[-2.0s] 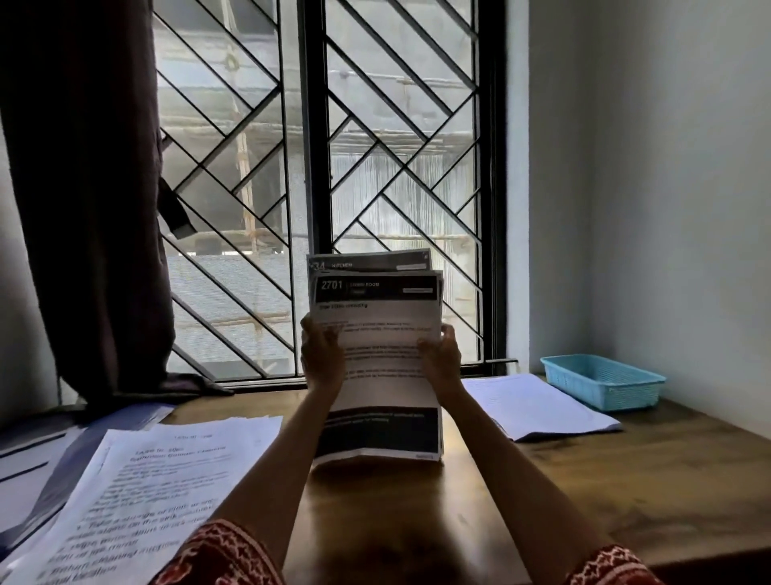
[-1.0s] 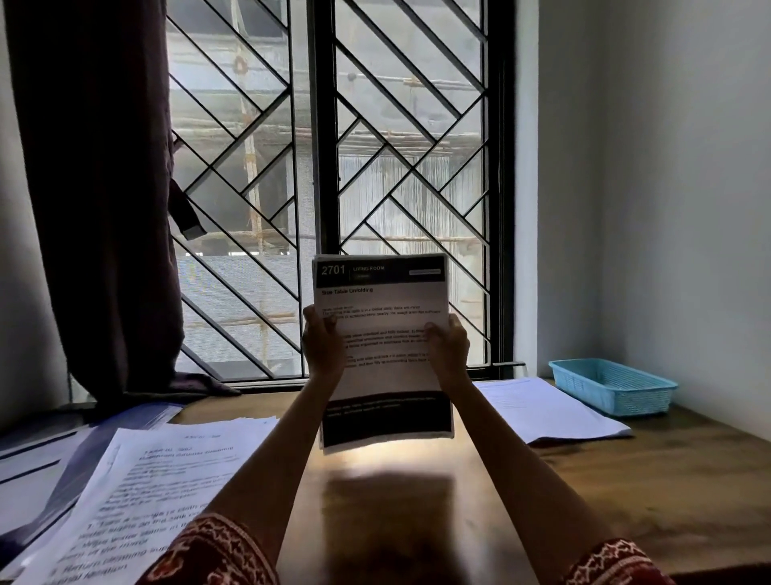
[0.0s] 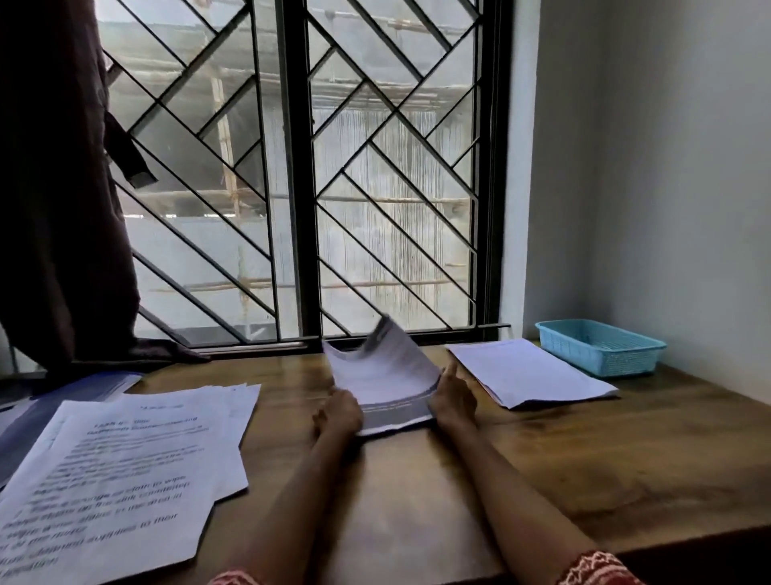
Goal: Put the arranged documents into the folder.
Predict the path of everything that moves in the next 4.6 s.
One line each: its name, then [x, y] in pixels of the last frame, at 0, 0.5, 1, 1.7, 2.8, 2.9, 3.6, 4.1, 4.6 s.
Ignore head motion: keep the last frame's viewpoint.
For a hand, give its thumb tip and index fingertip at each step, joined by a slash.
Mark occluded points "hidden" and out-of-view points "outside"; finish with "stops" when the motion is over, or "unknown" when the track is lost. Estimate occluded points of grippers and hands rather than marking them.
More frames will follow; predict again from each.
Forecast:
paper stack with wide dark header and footer: [385, 380] [407, 380] [423, 376] stops
paper stack with plain black text: [127, 464] [127, 464] [127, 464] [184, 453] [258, 343] [262, 314] [268, 332] [264, 294] [265, 310]
left hand: [344, 405]/[335, 401] [369, 388]/[352, 384] [315, 383]/[303, 380] [55, 456]/[37, 461] [170, 337]/[169, 318] [179, 309]/[171, 293] [187, 288]/[164, 276] [175, 284]/[174, 270] [201, 342]/[195, 333]
right hand: [438, 387]/[451, 362] [469, 375]/[465, 361] [375, 389]/[370, 363] [209, 420]/[247, 405] [283, 322]/[295, 327] [296, 299]/[305, 300] [300, 267]/[336, 261] [313, 278]/[316, 266] [309, 321]/[315, 310]

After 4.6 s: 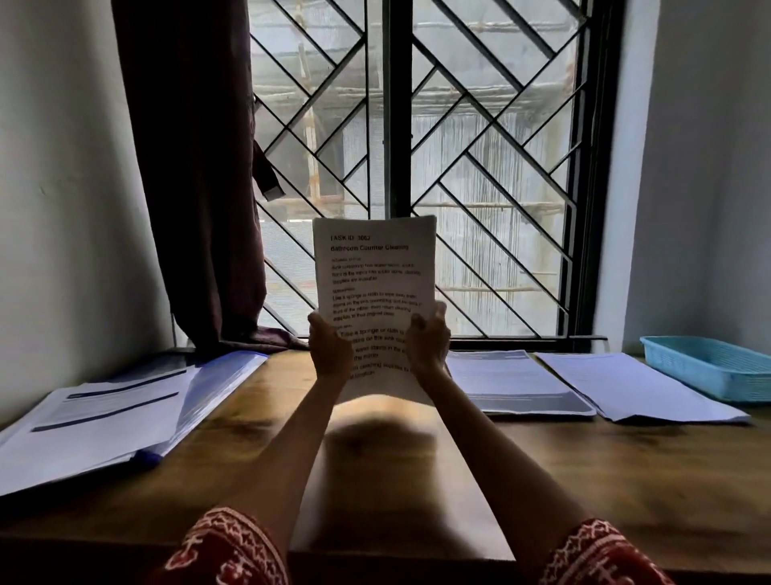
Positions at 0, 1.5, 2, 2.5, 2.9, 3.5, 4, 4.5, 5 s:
paper stack with plain black text: [376, 308] [386, 378] [388, 383] [388, 383] [414, 383] stops
paper stack with two thin dark stripes: [82, 426] [82, 426] [82, 426] [82, 426] [82, 426] [137, 418] [220, 348] [333, 337] [342, 341]
left hand: [335, 331]/[327, 323] [348, 407]/[341, 395] [348, 408]/[336, 396] [344, 400]/[336, 384] [262, 369]/[270, 363] outside [117, 398]/[108, 380] [264, 362]/[248, 333] [278, 348]/[267, 324]
right hand: [420, 319]/[425, 310] [424, 395]/[427, 386] [420, 398]/[423, 387] [417, 395]/[422, 381] [356, 394]/[345, 383] [156, 408]/[198, 387] [224, 407]/[247, 371] [370, 349]/[371, 346] [394, 343]/[388, 333]

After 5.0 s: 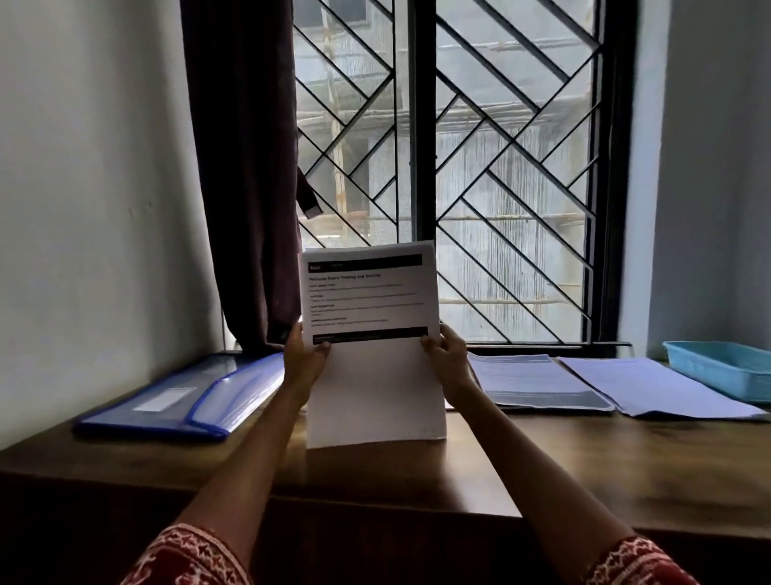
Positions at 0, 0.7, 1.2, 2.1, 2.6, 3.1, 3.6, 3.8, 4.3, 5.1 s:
paper stack with two thin dark stripes: [373, 345] [374, 339] [372, 341] [373, 425] [378, 433] [369, 439] [368, 441] [367, 438] [362, 436] [360, 435]
left hand: [325, 343]/[315, 323] [324, 327]/[313, 312] [322, 355]/[310, 342] [313, 398]/[299, 377] [384, 386]/[381, 402] [384, 404]/[367, 382] [374, 401]/[386, 387] [380, 400]/[391, 395] [392, 390]/[381, 399] [379, 384]/[360, 377]
right hand: [423, 339]/[418, 331] [415, 332]/[416, 325] [412, 359]/[413, 349] [412, 411]/[416, 397] [418, 407]/[421, 396] [418, 382]/[419, 384] [409, 406]/[419, 399] [407, 405]/[415, 396] [393, 383]/[387, 388] [405, 398]/[411, 392]

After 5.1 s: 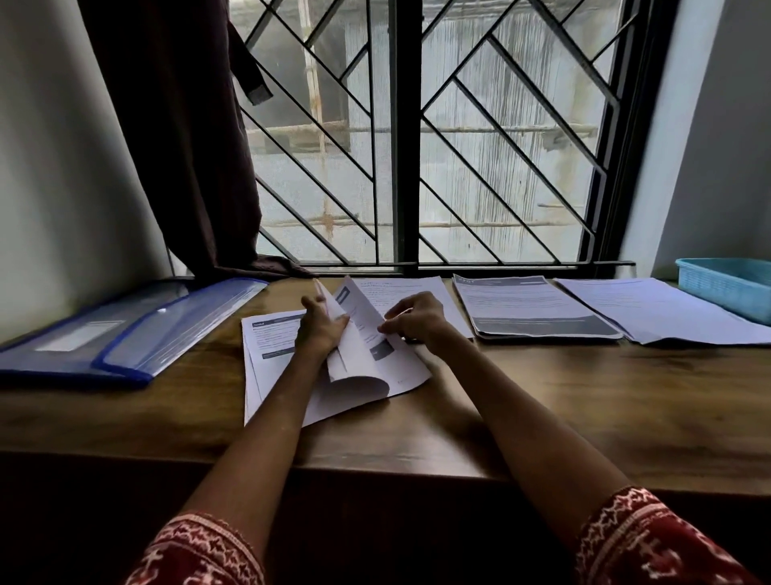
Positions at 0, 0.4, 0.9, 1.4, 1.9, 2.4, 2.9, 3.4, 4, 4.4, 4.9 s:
single printed sheet with dark bands: hidden hidden hidden hidden hidden hidden [375, 328] [375, 323] [385, 286] [452, 214] [419, 247]
left hand: [347, 313]/[324, 304] [355, 302]/[356, 324] [349, 317]/[347, 324] [350, 314]/[346, 325] [349, 305]/[341, 331] [347, 319]/[344, 332] [345, 316]/[344, 330] [337, 312]/[334, 329] [338, 311]/[336, 326] [335, 293]/[350, 318] [335, 294]/[346, 315]
right hand: [378, 329]/[386, 321] [370, 318]/[373, 317] [377, 333]/[389, 329] [379, 326]/[384, 323] [355, 319]/[355, 325] [372, 341]/[383, 326] [379, 333]/[379, 322] [395, 313]/[390, 311] [439, 266]/[435, 265] [527, 249]/[522, 243] [492, 245]/[487, 244]

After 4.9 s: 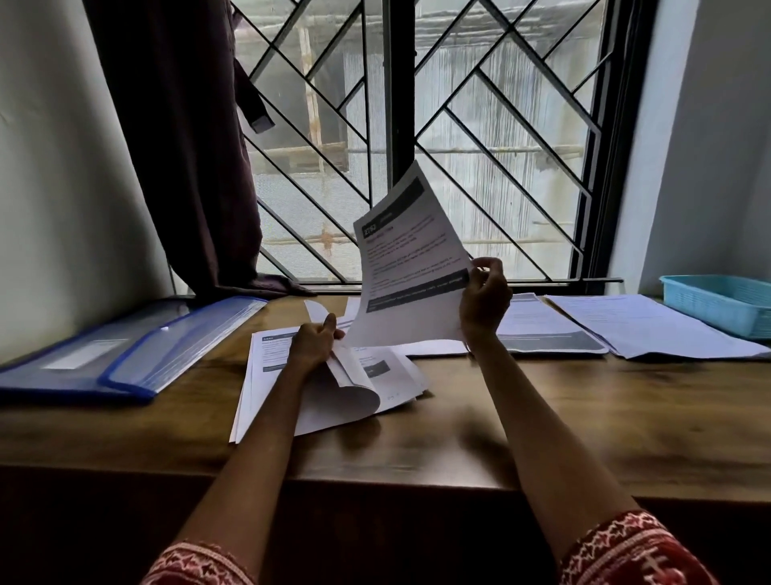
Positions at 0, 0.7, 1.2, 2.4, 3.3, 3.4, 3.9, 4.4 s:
single printed sheet with dark bands: [412, 268] [378, 299] [344, 347] hidden hidden hidden hidden hidden
left hand: [332, 313]/[342, 333] [332, 327]/[313, 308] [318, 314]/[315, 306] [366, 324]/[359, 320] [379, 334]/[352, 315] [381, 336]/[355, 317] [367, 318]/[347, 318] [344, 346]/[358, 337]
right hand: [480, 265]/[475, 265] [444, 282]/[439, 277] [388, 339]/[379, 318] [381, 346]/[382, 348] [379, 347]/[378, 354] [379, 347]/[381, 356] [375, 330]/[367, 341] [377, 338]/[374, 328]

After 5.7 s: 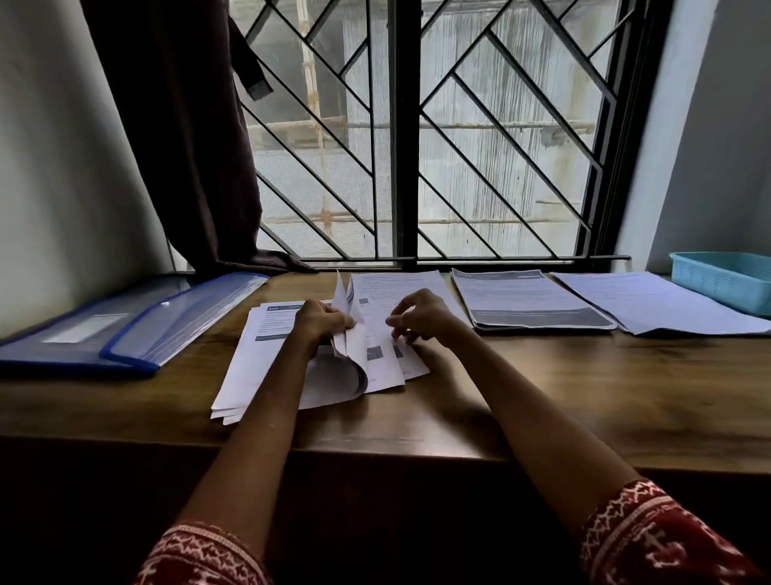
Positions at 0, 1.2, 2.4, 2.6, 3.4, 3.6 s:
paper stack with two thin dark stripes: [319, 359] [307, 355] [295, 356] stops
left hand: [354, 324]/[348, 325] [338, 307]/[332, 322] [368, 323]/[334, 317] [383, 333]/[336, 318] [363, 324]/[337, 324] [355, 320]/[338, 324]
right hand: [388, 320]/[392, 321] [495, 186]/[490, 184] [404, 304]/[404, 297] [414, 302]/[420, 309] [396, 329]/[416, 317] [402, 325]/[414, 318]

